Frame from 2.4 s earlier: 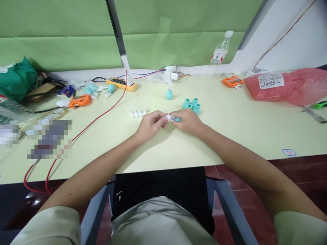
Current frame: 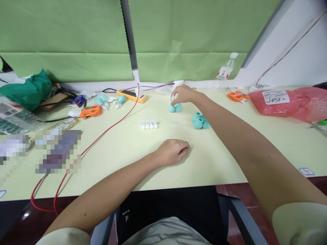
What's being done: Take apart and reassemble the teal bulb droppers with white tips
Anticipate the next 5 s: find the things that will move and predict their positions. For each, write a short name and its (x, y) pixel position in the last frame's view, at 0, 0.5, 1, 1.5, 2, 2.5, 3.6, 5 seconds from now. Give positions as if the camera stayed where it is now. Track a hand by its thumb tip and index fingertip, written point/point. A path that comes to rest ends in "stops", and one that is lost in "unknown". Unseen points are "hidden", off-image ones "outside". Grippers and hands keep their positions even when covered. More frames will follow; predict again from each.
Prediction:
translucent white dropper collar: (156, 125) (156, 125) (156, 125) hidden hidden hidden (166, 122) (173, 125)
left hand: (185, 150)/(187, 153) (185, 150)/(187, 153) (185, 149)/(186, 153) (168, 126)/(170, 127) (152, 122)/(157, 120) (155, 118)/(157, 121) (166, 121)/(167, 119) (174, 129)/(174, 124)

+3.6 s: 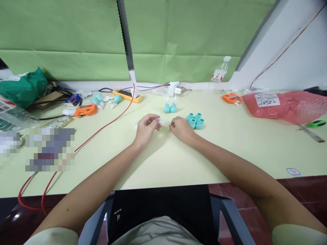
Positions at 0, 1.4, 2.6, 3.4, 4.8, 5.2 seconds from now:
translucent white dropper collar: (159, 122) (164, 125) (167, 127) (170, 127) (179, 114) (173, 133)
left hand: (158, 121)/(160, 119) (166, 129)/(166, 124) (166, 129)/(170, 128) (168, 129)/(171, 128) (159, 125)/(161, 120) (147, 122)/(153, 121)
right hand: (172, 124)/(172, 127) (169, 127)/(168, 127) (172, 125)/(171, 128) (170, 125)/(172, 126) (179, 112)/(177, 114) (172, 135)/(171, 134)

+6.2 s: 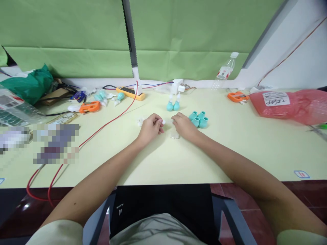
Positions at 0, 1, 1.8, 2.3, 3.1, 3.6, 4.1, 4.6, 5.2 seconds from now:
translucent white dropper collar: (175, 136) (175, 136) (175, 136) (175, 136) (175, 136) (175, 136) (175, 136) (175, 129) (175, 124)
white dropper tip: (162, 122) (167, 120) (168, 123) (168, 123) (169, 124) (169, 124) (170, 121) (167, 127) (168, 124)
left hand: (161, 120)/(162, 122) (167, 121)/(167, 120) (169, 124)/(168, 123) (169, 124)/(168, 123) (170, 124)/(169, 124) (170, 123)/(170, 124) (169, 121)/(170, 122) (167, 127)/(166, 128) (170, 122)/(166, 125)
right hand: (175, 122)/(171, 121) (171, 122)/(169, 123) (171, 123)/(170, 126) (172, 124)/(170, 126) (169, 126)/(170, 124) (169, 126)/(172, 123) (173, 121)/(173, 121) (174, 132)/(174, 131) (173, 127)/(170, 125)

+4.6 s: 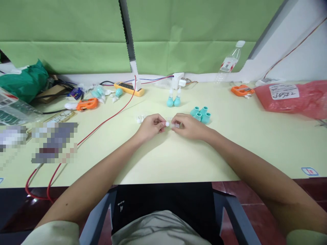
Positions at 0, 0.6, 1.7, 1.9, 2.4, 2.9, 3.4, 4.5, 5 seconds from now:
teal rubber bulb: (198, 116) (198, 116) (198, 116) (198, 116) (198, 116) (198, 116) (198, 116) (172, 128) (175, 122)
translucent white dropper collar: (175, 126) (175, 121) (175, 122) (171, 116) (171, 120) (171, 122) (164, 118) (161, 112) (160, 113)
white dropper tip: (167, 124) (168, 121) (170, 123) (167, 116) (164, 117) (162, 118) (160, 118) (155, 112) (153, 113)
left hand: (167, 123)/(166, 124) (170, 119)/(166, 122) (170, 123)/(167, 126) (167, 114)/(164, 116) (170, 128)/(170, 120) (168, 127)/(170, 123) (165, 119)/(163, 119) (160, 111)/(159, 112) (158, 114)/(159, 113)
right hand: (174, 129)/(174, 128) (173, 124)/(170, 122) (173, 125)/(170, 123) (175, 116)/(171, 117) (190, 102)/(185, 109) (194, 101)/(190, 109) (205, 93)/(202, 101) (173, 126)/(171, 124) (172, 126)/(169, 122)

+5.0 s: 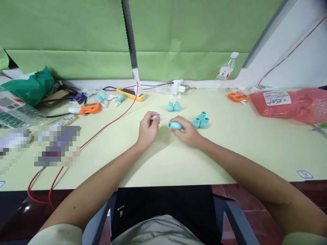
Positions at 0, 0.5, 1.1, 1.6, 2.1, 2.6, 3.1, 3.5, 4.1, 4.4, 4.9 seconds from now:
teal rubber bulb: (176, 126) (179, 125) (182, 124) (181, 124) (181, 125) (178, 126) (175, 131) (174, 132) (163, 106) stops
translucent white dropper collar: (161, 118) (170, 124) (173, 124) (173, 126) (172, 126) (170, 126) (169, 123) (169, 123) (162, 97) (163, 100) (164, 101)
white dropper tip: (155, 118) (163, 124) (166, 125) (166, 127) (167, 126) (166, 122) (165, 117) (166, 118) (161, 91) (162, 96) (164, 96)
left hand: (159, 118)/(160, 118) (169, 124)/(168, 124) (171, 128)/(171, 127) (171, 129)/(170, 128) (172, 127)/(169, 128) (172, 124)/(166, 128) (172, 120)/(170, 119) (172, 122)/(171, 121) (165, 99)/(161, 98) (164, 103)/(163, 101) (163, 102)/(163, 102)
right hand: (173, 130)/(169, 126) (174, 128)/(171, 123) (175, 129)/(175, 123) (177, 127)/(174, 126) (176, 128)/(174, 126) (175, 130)/(171, 126) (171, 125)/(171, 132) (168, 131)/(171, 134) (168, 131)/(168, 126) (168, 133)/(167, 131) (169, 133)/(167, 131)

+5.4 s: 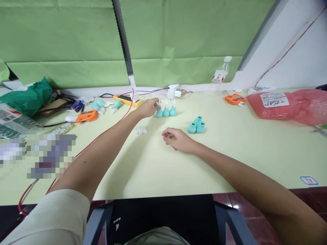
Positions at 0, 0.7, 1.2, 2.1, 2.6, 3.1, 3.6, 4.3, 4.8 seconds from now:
translucent white dropper collar: hidden (144, 130) (144, 130) (160, 137) (160, 136) (160, 135) (161, 136) (161, 135) (163, 136)
left hand: (160, 108)/(159, 107) (141, 120)/(144, 120) (142, 125)/(143, 126) (158, 138)/(161, 139) (162, 139)/(158, 135) (162, 137)/(161, 134) (163, 138)/(162, 134) (163, 137)/(161, 134) (161, 138)/(164, 136)
right hand: (165, 140)/(163, 137) (166, 137)/(164, 138) (172, 129)/(169, 128) (172, 130)/(170, 132) (171, 130)/(171, 129) (165, 135)/(166, 134) (165, 137)/(163, 137) (164, 136)/(161, 136) (161, 137)/(161, 136)

